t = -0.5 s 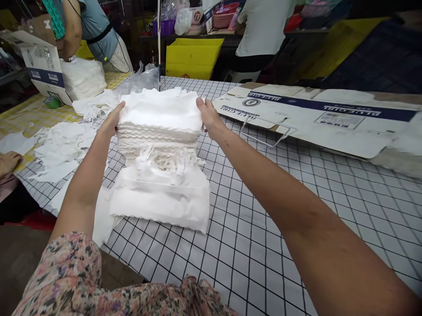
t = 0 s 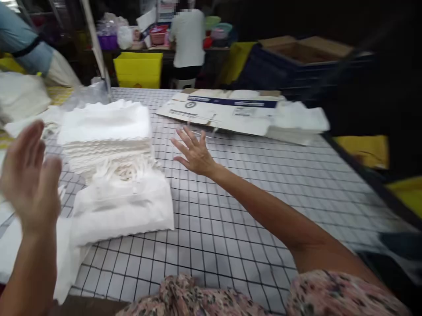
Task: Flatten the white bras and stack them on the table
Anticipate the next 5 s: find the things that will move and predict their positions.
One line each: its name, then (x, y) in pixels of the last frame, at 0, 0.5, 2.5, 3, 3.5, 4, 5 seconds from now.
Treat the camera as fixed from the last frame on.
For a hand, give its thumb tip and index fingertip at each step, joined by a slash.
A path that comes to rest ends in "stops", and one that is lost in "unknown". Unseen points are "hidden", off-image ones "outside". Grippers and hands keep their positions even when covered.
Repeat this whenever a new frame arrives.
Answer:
flattened white and blue cardboard box: (221, 110) (225, 105) (183, 105) stops
uneven stack of white bras: (297, 122) (297, 122) (295, 114) (292, 122) (291, 144) (279, 175) (268, 182)
loose bunch of white bras: hidden hidden hidden (414, 124) (414, 124) (414, 124) (296, 127)
left hand: (68, 158)/(43, 133) (207, 235)/(210, 222) (250, 155)/(245, 144) (251, 155)/(245, 145) (240, 129)/(235, 132) (265, 146)/(240, 143) (223, 181)/(202, 165)
right hand: (175, 155)/(172, 138) (260, 111)/(260, 113) (300, 138)/(303, 136) (288, 149)/(291, 146) (280, 178)/(281, 178) unknown

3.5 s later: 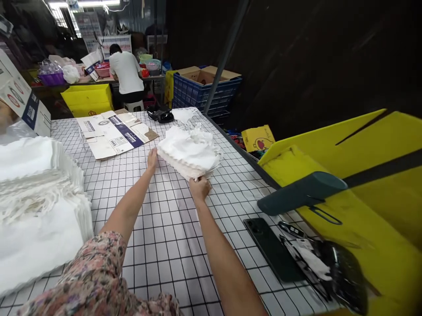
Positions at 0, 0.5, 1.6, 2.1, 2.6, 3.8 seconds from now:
uneven stack of white bras: (188, 153) (192, 177) (175, 187) (175, 187) (175, 185) (175, 189)
loose bunch of white bras: (200, 138) (200, 138) (191, 139) (190, 142) (189, 127) (173, 172)
white bra: hidden hidden hidden hidden (185, 153) (192, 119)
left hand: (156, 147)/(158, 149) (176, 156)/(166, 156) (140, 195)/(127, 184) (143, 194)/(130, 184) (146, 192)/(134, 181) (142, 190)/(130, 180)

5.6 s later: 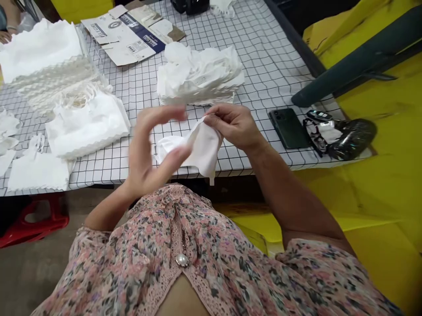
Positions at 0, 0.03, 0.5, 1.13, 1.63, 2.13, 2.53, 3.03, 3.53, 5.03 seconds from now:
white bra: (196, 147) (196, 147) (201, 129) (182, 120) (197, 66) (201, 92) (178, 140) (180, 145) (181, 147) (179, 153)
left hand: (196, 145)/(192, 114) (196, 145)/(192, 114) (162, 133)/(161, 138) (138, 112)/(123, 114) (117, 71)/(99, 84) (137, 104)/(122, 89) (143, 155)/(147, 155) (150, 162)/(149, 156) (145, 163)/(148, 160) (187, 168)/(192, 153)
right hand: (199, 119)/(204, 121) (197, 118)/(202, 121) (221, 90)/(230, 92) (223, 112)/(231, 106) (285, 47)/(280, 54) (254, 89)/(275, 64) (215, 151)/(212, 156) (210, 163)/(214, 155) (214, 160)/(214, 155) (183, 118)/(192, 115)

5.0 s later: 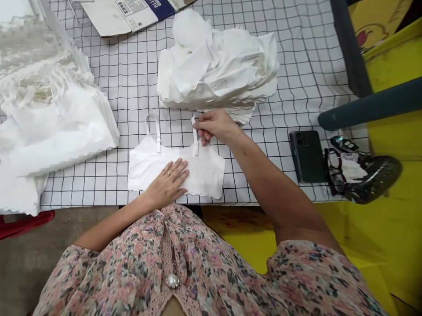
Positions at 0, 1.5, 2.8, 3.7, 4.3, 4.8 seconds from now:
white bra: hidden hidden (212, 70) (201, 146) (166, 171) (149, 167)
left hand: (184, 189)/(191, 172) (146, 130)/(154, 126) outside/(140, 7) (130, 117)/(121, 118) (143, 145)/(151, 141) unknown
right hand: (184, 127)/(196, 125) (214, 151)/(208, 138) (283, 35)/(269, 40) (350, 55)/(274, 82) unknown

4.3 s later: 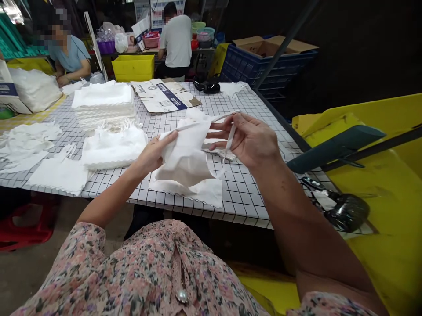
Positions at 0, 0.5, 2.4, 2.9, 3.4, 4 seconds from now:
white bra: (187, 151) (180, 144) (209, 152) (209, 141) (204, 150) (193, 181)
left hand: (181, 132)/(180, 142) (177, 109)/(177, 123) (159, 136)/(154, 136) (165, 127)/(158, 127) (164, 140)/(163, 135) (154, 181)/(159, 184)
right hand: (230, 112)/(223, 127) (202, 131)/(201, 139) (263, 115)/(258, 134) unknown

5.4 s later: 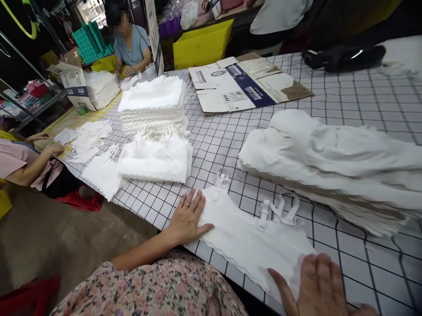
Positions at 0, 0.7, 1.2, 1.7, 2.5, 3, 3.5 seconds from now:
white bra: (251, 237) (252, 240) (249, 237) (244, 230) (239, 230) (249, 236) (252, 243)
left hand: (212, 226)/(204, 196) (213, 226)/(205, 196) (211, 223)/(204, 194) (211, 220)/(208, 190) (199, 201)/(196, 187) (208, 224)/(206, 195) (231, 241)/(225, 208)

